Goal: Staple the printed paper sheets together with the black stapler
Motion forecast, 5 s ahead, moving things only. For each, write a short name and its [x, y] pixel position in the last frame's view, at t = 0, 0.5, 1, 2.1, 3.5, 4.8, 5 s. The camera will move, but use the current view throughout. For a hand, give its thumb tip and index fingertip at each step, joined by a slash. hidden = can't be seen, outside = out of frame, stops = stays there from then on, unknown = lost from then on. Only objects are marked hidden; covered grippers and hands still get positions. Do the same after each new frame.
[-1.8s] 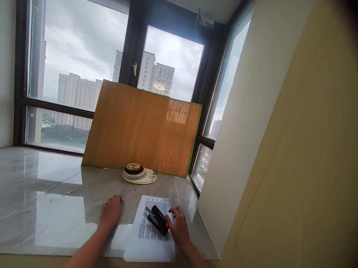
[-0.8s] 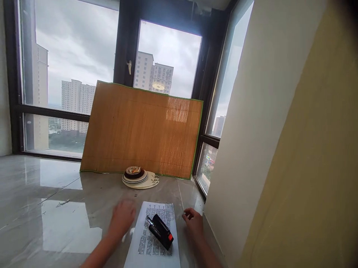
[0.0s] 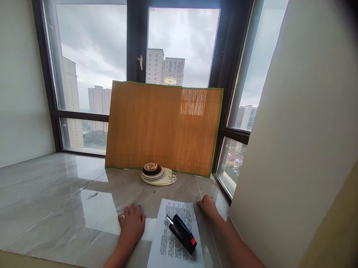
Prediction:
black stapler: [182, 233] [182, 233] [182, 233] [185, 234] [180, 242] [212, 227] [213, 230]
left hand: [140, 215]/[139, 206] [152, 197]/[156, 190] [154, 209]/[162, 204] [170, 229]/[169, 228] [172, 247]/[171, 224] [194, 239]/[198, 224] [195, 238]/[199, 220]
right hand: [201, 203]/[202, 202] [204, 209]/[204, 210] [204, 209]/[203, 211] [185, 239]/[183, 227] [185, 248]/[180, 234] [214, 224]/[209, 215] [215, 225]/[207, 216]

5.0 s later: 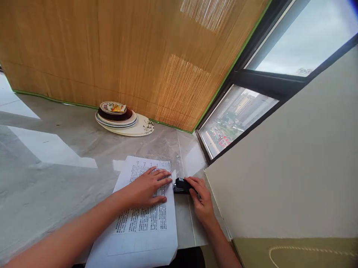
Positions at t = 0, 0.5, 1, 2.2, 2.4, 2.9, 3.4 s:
black stapler: [185, 187] [182, 185] [182, 185] [157, 186] [150, 189] [167, 194] [167, 194]
left hand: [165, 199]/[174, 181] [167, 205]/[174, 180] [167, 206]/[173, 183] [135, 160]/[139, 160] [94, 169]/[100, 163] [68, 177]/[80, 164] [68, 179]/[79, 165]
right hand: [192, 188]/[185, 178] [188, 190]/[179, 179] [188, 190]/[176, 179] [163, 199]/[162, 183] [154, 206]/[154, 187] [172, 164]/[173, 156] [150, 161]/[153, 150]

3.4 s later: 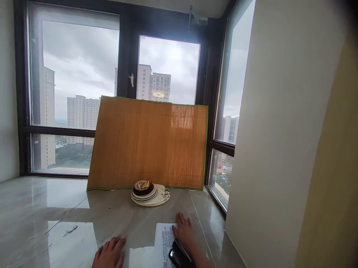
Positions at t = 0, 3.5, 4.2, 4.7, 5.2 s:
black stapler: [181, 257] [169, 257] [169, 263] [172, 263] outside
right hand: [175, 227]/[176, 216] [174, 257]/[173, 242] [179, 262]/[175, 243] [180, 260]/[176, 244] [179, 263]/[176, 251]

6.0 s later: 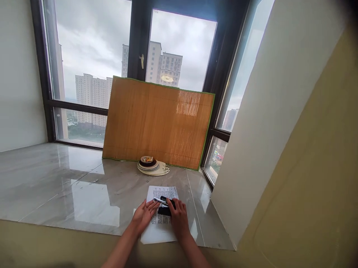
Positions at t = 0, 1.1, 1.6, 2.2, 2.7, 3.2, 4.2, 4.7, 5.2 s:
small strip of staples: hidden hidden [162, 205] [177, 198] [186, 194] [185, 187] stops
left hand: [149, 199]/[155, 198] [161, 210]/[163, 204] [158, 201]/[158, 202] [139, 207]/[137, 197] [140, 206]/[138, 196] [139, 206]/[138, 196] [149, 187]/[152, 184] [151, 198]/[154, 196] [159, 206]/[159, 200]
right hand: [176, 211]/[166, 199] [162, 214]/[159, 214] [167, 210]/[163, 211] [170, 208]/[166, 204] [186, 194]/[184, 193] [190, 192]/[187, 193] [193, 207]/[193, 208] [194, 207]/[193, 209] [173, 215]/[172, 205]

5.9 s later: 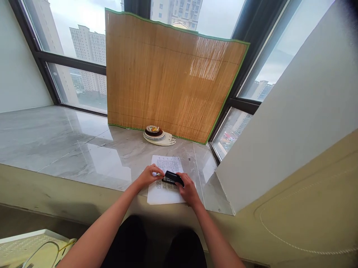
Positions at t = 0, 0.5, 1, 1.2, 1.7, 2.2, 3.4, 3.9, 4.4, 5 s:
black stapler: [173, 179] [179, 176] [174, 181] [173, 181] [197, 174] [191, 171] [189, 170] [194, 168] [171, 180] [182, 183]
printed paper sheets: [167, 179] [167, 179] [167, 179] [167, 179] [167, 181] [168, 181] [169, 175] [168, 178] [174, 184] [174, 184]
left hand: [164, 177]/[165, 176] [164, 176]/[164, 176] [162, 178]/[164, 177] [162, 178]/[165, 178] [164, 181]/[165, 180] [165, 182]/[166, 182] [166, 182]/[167, 181] [165, 182]/[166, 182] [150, 167]/[153, 166] [130, 166]/[131, 161]
right hand: [178, 183]/[175, 175] [183, 180]/[180, 172] [179, 181]/[176, 175] [178, 183]/[176, 175] [199, 174]/[199, 169] [193, 174]/[189, 165] [194, 176]/[184, 167] [200, 174]/[198, 163] [175, 185]/[175, 175] [190, 165]/[188, 162]

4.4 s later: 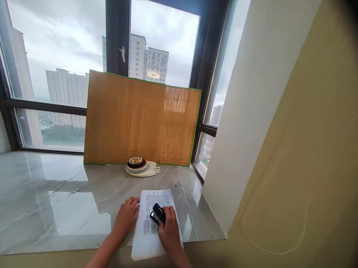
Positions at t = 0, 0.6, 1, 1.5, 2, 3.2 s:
black stapler: [158, 215] [171, 215] [171, 215] [171, 215] [171, 215] [162, 211]
left hand: [135, 205]/[138, 202] [112, 209]/[113, 203] [113, 209]/[114, 203] [109, 207]/[111, 202] [108, 207]/[111, 204] [147, 220]/[147, 213]
right hand: [164, 221]/[163, 207] [178, 192]/[175, 189] [161, 192]/[162, 185] [134, 201]/[132, 195] [164, 193]/[161, 195] [172, 203]/[170, 209]

